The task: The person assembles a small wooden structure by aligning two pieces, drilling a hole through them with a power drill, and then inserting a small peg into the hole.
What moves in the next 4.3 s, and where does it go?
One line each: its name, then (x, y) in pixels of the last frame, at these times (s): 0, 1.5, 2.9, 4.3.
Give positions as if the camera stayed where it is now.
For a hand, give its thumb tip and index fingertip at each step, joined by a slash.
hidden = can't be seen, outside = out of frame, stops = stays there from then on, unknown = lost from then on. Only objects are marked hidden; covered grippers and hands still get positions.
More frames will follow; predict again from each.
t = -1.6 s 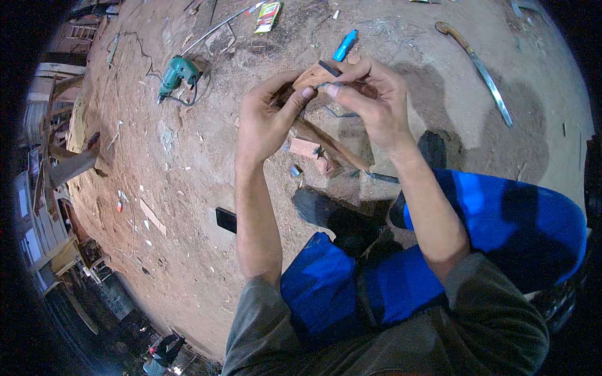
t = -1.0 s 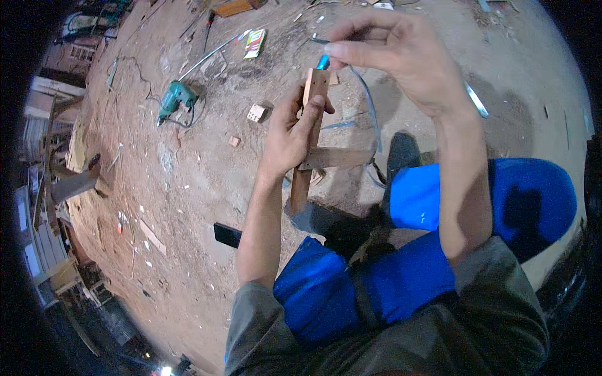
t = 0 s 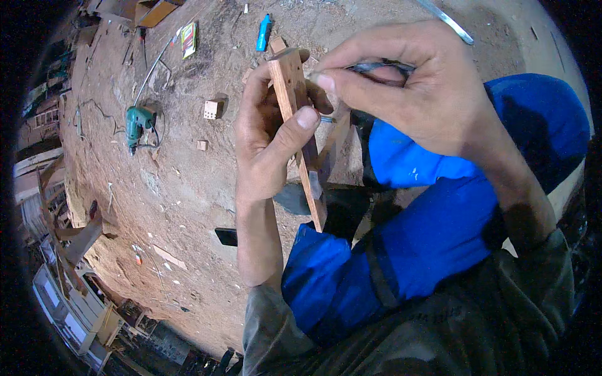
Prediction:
T-shaped wooden frame: (309, 164) (330, 159) (358, 144) (345, 147)
dark rubber strip: (372, 67) (377, 64) (337, 71) (329, 59)
left hand: (313, 111)/(287, 58) (350, 116)/(305, 48) (322, 92)/(304, 51) (230, 79)/(247, 68)
right hand: (337, 78)/(329, 71) (347, 68)/(327, 47) (355, 77)/(335, 60) (366, 56)/(354, 43)

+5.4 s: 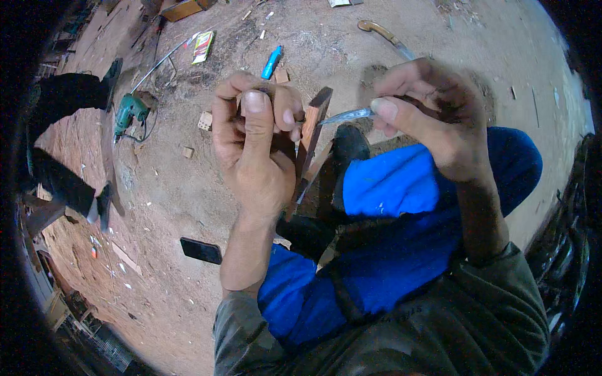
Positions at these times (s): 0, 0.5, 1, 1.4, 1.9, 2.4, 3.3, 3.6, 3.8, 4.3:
T-shaped wooden frame: (308, 150) (319, 166) (305, 181) (295, 191) (261, 175) (251, 169) (230, 160) (231, 151) (232, 161) (288, 179)
dark rubber strip: (343, 117) (351, 119) (375, 116) (265, 95) (208, 94) (194, 101) (208, 80) (211, 74) (202, 80) (300, 113)
small L-shaped wooden piece: hidden (242, 171) (242, 171) (242, 171) (268, 173) (259, 190) (280, 185) (284, 182) (275, 187) (316, 121)
left hand: (253, 94)/(261, 82) (280, 94)/(272, 78) (366, 146)/(339, 104) (274, 120)/(257, 99) (207, 102)/(199, 96) (213, 95)/(201, 90) (216, 91)/(215, 89) (218, 81)/(214, 80) (208, 86)/(205, 86) (291, 123)/(287, 109)
right hand: (383, 108)/(379, 91) (382, 107)/(375, 87) (422, 99)/(420, 62) (383, 194)/(359, 158) (273, 170)/(282, 164) (288, 182)/(278, 177) (301, 183)/(296, 172) (299, 182)/(296, 169) (288, 183)/(292, 174) (333, 99)/(338, 89)

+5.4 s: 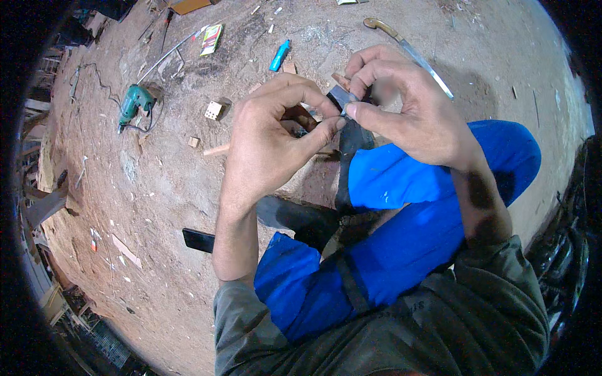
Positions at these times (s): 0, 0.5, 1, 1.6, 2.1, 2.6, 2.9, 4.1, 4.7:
T-shaped wooden frame: (296, 132) (317, 101) (317, 99) (310, 72) (299, 82) (322, 81) (313, 78) (317, 66) (315, 67)
dark rubber strip: (342, 113) (337, 83) (379, 72) (349, 108) (338, 91) (342, 88) (321, 94) (330, 109) (330, 110)
small L-shaped wooden piece: (340, 94) (355, 99) (360, 81) (342, 114) (323, 118) (332, 115) (331, 113) (333, 131) (331, 134)
left hand: (330, 126)/(327, 113) (308, 88)/(311, 76) (305, 82)/(306, 73) (337, 106)/(340, 93) (281, 81)/(279, 68) (305, 101)/(298, 89) (306, 96)/(295, 84) (330, 124)/(323, 84) (333, 125)/(325, 90)
right hand: (359, 113)/(362, 99) (374, 94)/(376, 80) (377, 63)/(372, 52) (336, 121)/(330, 102) (330, 108)/(328, 104) (340, 97)/(342, 94) (344, 106)/(340, 93) (351, 113)/(338, 87) (345, 113)/(341, 99)

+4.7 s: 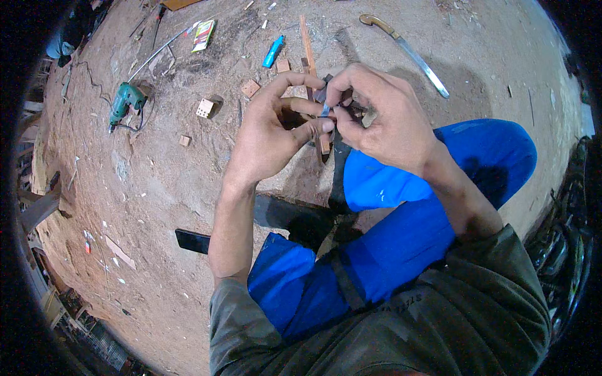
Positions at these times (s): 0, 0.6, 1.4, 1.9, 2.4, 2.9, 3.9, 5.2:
T-shaped wooden frame: (310, 64) (301, 65) (302, 67) (304, 76) (303, 81) (294, 88) (301, 86) (305, 64)
dark rubber strip: (325, 108) (320, 101) (322, 105) (326, 100) (323, 105) (299, 116) (306, 122) (294, 109)
small L-shaped wooden piece: (326, 133) (342, 131) (339, 118) (334, 114) (330, 116) (331, 123) (329, 134) (327, 138)
left hand: (328, 123)/(320, 88) (325, 117)/(314, 88) (320, 112)/(314, 91) (312, 106)/(312, 99) (300, 104)/(303, 100) (286, 103)/(283, 101) (289, 106)/(286, 107) (270, 110)/(267, 90)
right hand: (342, 112)/(338, 97) (344, 108)/(337, 97) (350, 111)/(349, 105) (342, 105)/(363, 100) (344, 106)/(353, 101) (328, 111)/(332, 104) (329, 120)/(328, 116) (322, 116)/(321, 123)

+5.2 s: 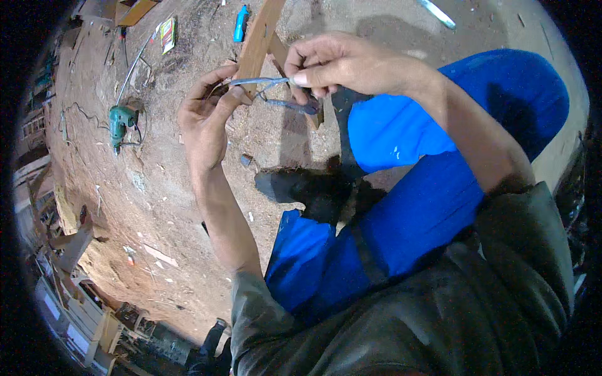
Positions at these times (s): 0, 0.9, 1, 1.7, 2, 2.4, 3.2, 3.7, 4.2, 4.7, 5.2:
T-shaped wooden frame: (263, 28) (235, 50) (231, 58) (221, 80) (226, 103) (224, 77) (226, 82) (223, 89) (244, 96) (254, 97) (254, 97)
dark rubber strip: (263, 82) (301, 35) (326, 10) hidden hidden hidden hidden hidden hidden hidden hidden
small L-shaped wooden piece: (309, 105) (330, 67) (344, 36) (371, 3) stops
green power drill: (120, 121) (120, 121) (120, 121) (120, 121) (119, 128) (151, 81) (197, 48) (183, 82) (190, 98) (195, 107) (196, 108)
left hand: (240, 91)/(232, 70) (213, 97)/(206, 85) (205, 107)/(198, 97) (226, 125)/(212, 118) (236, 127)/(213, 121) (233, 122)/(213, 119) (230, 120)/(216, 120) (225, 119)/(210, 117) (224, 119)/(206, 116) stops
right hand: (294, 82)/(298, 89) (317, 35)/(315, 31) (332, 13)/(332, 11) (137, 132)/(145, 114) (126, 131)/(132, 117) (133, 96)/(138, 97) (240, 29)/(201, 17) (210, 82)/(219, 56) (219, 101)/(225, 83) (225, 115)/(229, 94) (225, 116)/(228, 95)

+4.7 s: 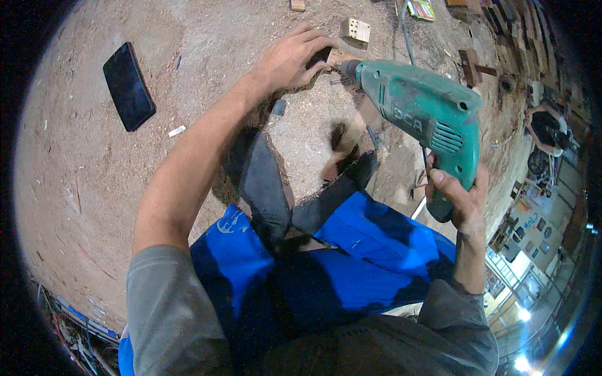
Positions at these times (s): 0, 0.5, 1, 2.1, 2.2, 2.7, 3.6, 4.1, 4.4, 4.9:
T-shaped wooden frame: (362, 113) (362, 113) (362, 118) (364, 113) (361, 113) (366, 105) (369, 96) (369, 93) (371, 94) (369, 100)
green power drill: (425, 108) (423, 106) (414, 100) (419, 101) (409, 97) (416, 95) (418, 94) (425, 87) (424, 92) (418, 96)
right hand: (434, 173)/(432, 157) (433, 171)/(431, 154) (426, 164)/(426, 150) (429, 163)/(431, 151) (426, 161)/(427, 149) (427, 156)/(431, 147) (437, 154)/(440, 143) (447, 152)/(447, 132) (444, 157)/(445, 138) (438, 160)/(441, 147)

